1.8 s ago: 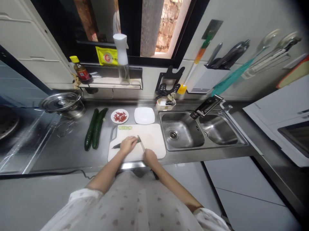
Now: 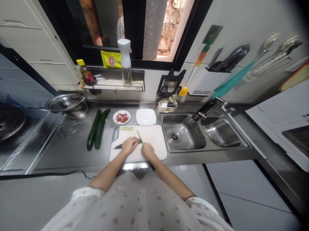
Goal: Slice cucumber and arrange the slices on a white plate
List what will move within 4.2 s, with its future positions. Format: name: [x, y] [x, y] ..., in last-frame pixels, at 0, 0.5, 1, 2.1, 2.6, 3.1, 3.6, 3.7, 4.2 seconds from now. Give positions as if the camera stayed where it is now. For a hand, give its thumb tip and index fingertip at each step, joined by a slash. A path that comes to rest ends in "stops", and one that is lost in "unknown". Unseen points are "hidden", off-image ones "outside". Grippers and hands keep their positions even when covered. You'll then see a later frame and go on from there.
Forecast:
kitchen knife with black handle: [141, 140] [140, 139] [145, 149] [148, 148] [148, 148] [149, 147] [150, 146] [150, 146] [149, 138]
thin cucumber slice: hidden hidden hidden [141, 144] [141, 139] [132, 127] stops
left hand: [138, 141]/[140, 140] [138, 141]/[140, 140] [138, 142]/[140, 140] [142, 144]/[142, 142] [140, 138]/[141, 138] [132, 128]/[133, 126] [132, 128]/[132, 129] [132, 128]/[132, 129] [135, 139]/[136, 139]
right hand: [144, 146]/[143, 146] [144, 146]/[143, 146] [149, 156]/[148, 157] [154, 149]/[151, 143] [156, 150]/[153, 144] [158, 150]/[154, 143] [158, 150]/[155, 144] [159, 150]/[155, 143] [155, 144]/[152, 142]

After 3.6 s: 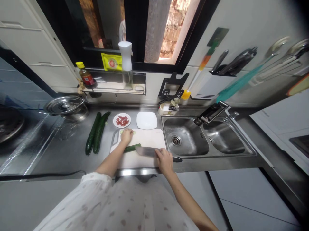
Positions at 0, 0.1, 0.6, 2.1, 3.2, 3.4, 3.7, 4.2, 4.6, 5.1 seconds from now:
kitchen knife with black handle: [150, 152] [150, 151] [150, 143] [143, 144] [142, 144] [141, 143] [141, 144] [144, 151] [142, 145] [144, 151]
left hand: [132, 132]/[132, 133] [132, 132]/[132, 132] [135, 144]/[136, 144] [138, 147]/[140, 145] stops
right hand: [159, 156]/[155, 150] [159, 156]/[155, 149] [155, 150]/[153, 148] [146, 151]/[146, 152] [146, 151]/[145, 151] [145, 151]/[144, 150] [146, 152]/[144, 151] [148, 158]/[147, 158] [146, 153]/[145, 153] [148, 157]/[147, 157]

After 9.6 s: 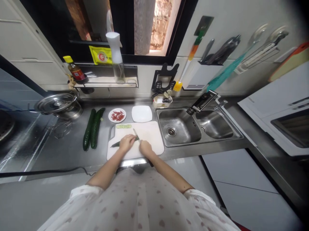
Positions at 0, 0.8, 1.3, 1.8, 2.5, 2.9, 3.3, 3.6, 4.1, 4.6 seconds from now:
kitchen knife with black handle: [137, 137] [139, 139] [137, 135] [141, 143] [143, 147] [145, 142] [144, 142] [145, 141] [147, 142] [148, 141]
thin cucumber slice: hidden hidden hidden hidden hidden hidden [136, 137] [136, 138] [133, 131] [132, 125]
left hand: [135, 138]/[136, 137] [135, 138]/[137, 137] [135, 138]/[137, 137] [135, 138]/[137, 137] [135, 138]/[137, 137] [131, 136]/[132, 135] [129, 134]/[131, 133] [136, 139]/[137, 138] [132, 131]/[132, 131] [131, 125]/[132, 124]
right hand: [142, 144]/[141, 144] [143, 146]/[142, 145] [142, 143]/[141, 142] [145, 151]/[144, 150] [149, 157]/[148, 156] [153, 148]/[150, 147] [153, 143]/[149, 137] [153, 142]/[149, 137] [156, 144]/[152, 138] [157, 144]/[153, 138]

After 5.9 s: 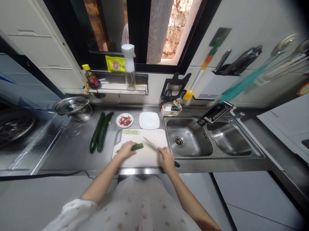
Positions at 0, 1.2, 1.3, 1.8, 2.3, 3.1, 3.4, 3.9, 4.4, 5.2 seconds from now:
kitchen knife with black handle: [153, 145] [150, 143] [150, 144] [150, 144] [154, 146] [155, 146] [150, 147] [143, 152] [142, 152] [140, 150]
partly cut cucumber: [132, 148] [112, 137] [112, 137] [111, 138] [110, 141] stops
thin cucumber slice: [138, 133] [138, 133] [138, 133] [138, 133] [138, 133] [137, 136] [133, 145] stops
left hand: [135, 151]/[138, 144] [116, 138]/[113, 134] [116, 138]/[112, 134] [116, 138]/[112, 135] [126, 135]/[125, 131] [136, 136]/[136, 136] [132, 145]/[132, 144] [129, 144]/[129, 141] stops
right hand: [161, 153]/[158, 148] [159, 151]/[156, 148] [159, 152]/[156, 148] [159, 152]/[156, 148] [161, 152]/[158, 148] [162, 153]/[159, 150] [156, 155]/[155, 154] [151, 158]/[150, 158] [152, 158]/[149, 157] [151, 156]/[148, 156]

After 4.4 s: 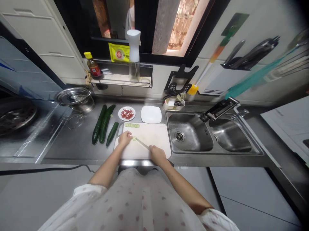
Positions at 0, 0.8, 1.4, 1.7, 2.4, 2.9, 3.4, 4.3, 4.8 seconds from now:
kitchen knife with black handle: [144, 145] [143, 143] [142, 142] [143, 143] [142, 142] [142, 143] [142, 141] [151, 142] [152, 142]
thin cucumber slice: [134, 138] [134, 138] [134, 138] [134, 139] [133, 139] [134, 139] [134, 139] [135, 138] [131, 133]
right hand: [153, 151]/[150, 150] [153, 150]/[149, 149] [151, 148]/[148, 147] [153, 150]/[149, 148] [151, 148]/[148, 147] [151, 148]/[148, 147] [150, 145]/[148, 145] [157, 149]/[156, 148] [158, 149]/[157, 149]

